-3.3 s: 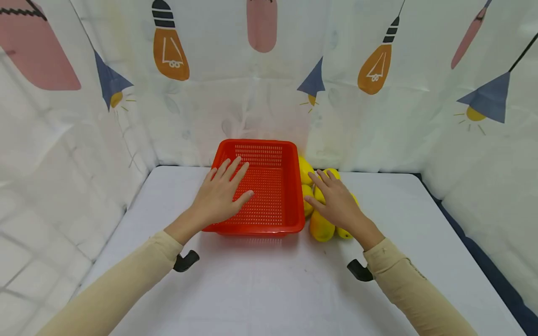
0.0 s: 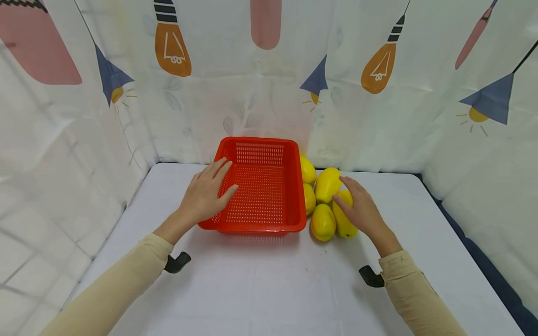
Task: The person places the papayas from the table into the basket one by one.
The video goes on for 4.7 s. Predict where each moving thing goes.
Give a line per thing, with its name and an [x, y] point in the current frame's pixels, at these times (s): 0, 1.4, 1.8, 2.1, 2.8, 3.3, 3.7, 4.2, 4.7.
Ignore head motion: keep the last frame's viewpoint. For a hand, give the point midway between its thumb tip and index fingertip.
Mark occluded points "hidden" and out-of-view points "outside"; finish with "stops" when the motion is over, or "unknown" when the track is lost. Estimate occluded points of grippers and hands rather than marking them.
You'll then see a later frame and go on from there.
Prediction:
left hand: [224, 175] [215, 175] [212, 176] [209, 175] [203, 176] [199, 176] [195, 176] [196, 181] [197, 183]
right hand: [331, 188] [341, 191] [342, 192] unknown

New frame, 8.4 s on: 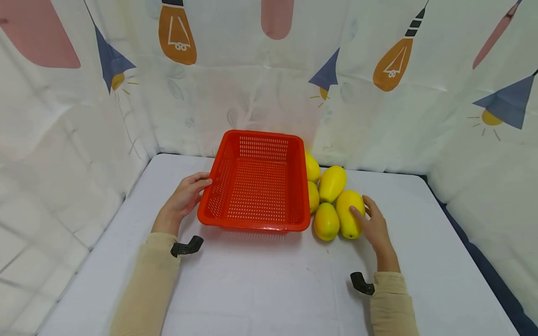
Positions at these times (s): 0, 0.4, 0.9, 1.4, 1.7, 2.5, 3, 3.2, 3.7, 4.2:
right hand: [352, 201] [350, 200] [349, 201] [349, 201] [351, 201] [354, 197] [354, 196] [354, 195] [356, 193] [354, 189]

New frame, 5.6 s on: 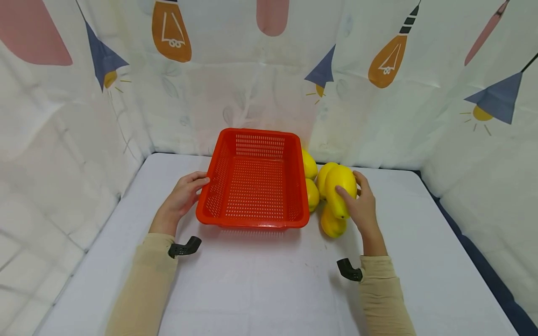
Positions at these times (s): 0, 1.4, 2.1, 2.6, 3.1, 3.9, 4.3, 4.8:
right hand: [340, 177] [327, 174] [320, 173] [313, 173] [307, 172] [301, 171] [297, 171] [292, 173]

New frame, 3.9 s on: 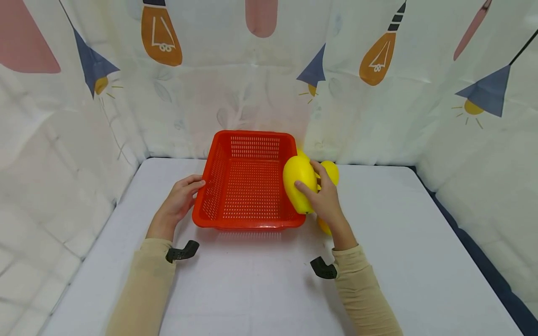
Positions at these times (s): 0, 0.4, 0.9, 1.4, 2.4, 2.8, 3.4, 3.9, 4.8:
large yellow papaya: [300, 184] [300, 184] [300, 184] [300, 184] [281, 197] [276, 199] [272, 202] [262, 201] [256, 209]
right hand: [295, 171] [291, 171] [286, 172] [282, 178] [274, 190] [267, 192] [261, 198] [266, 195] [277, 194]

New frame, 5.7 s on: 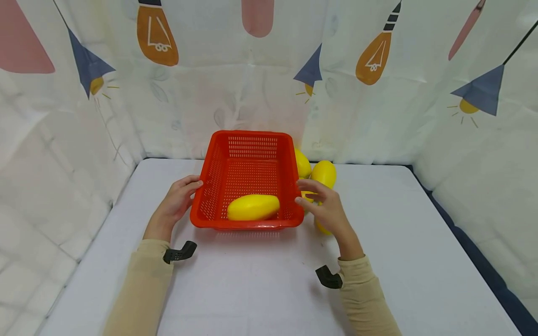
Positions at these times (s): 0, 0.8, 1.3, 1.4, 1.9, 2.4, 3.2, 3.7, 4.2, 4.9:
right hand: [289, 192] [302, 191] [311, 192] [313, 192] [322, 191] [325, 194] [327, 196] [327, 200] [326, 203] [321, 206]

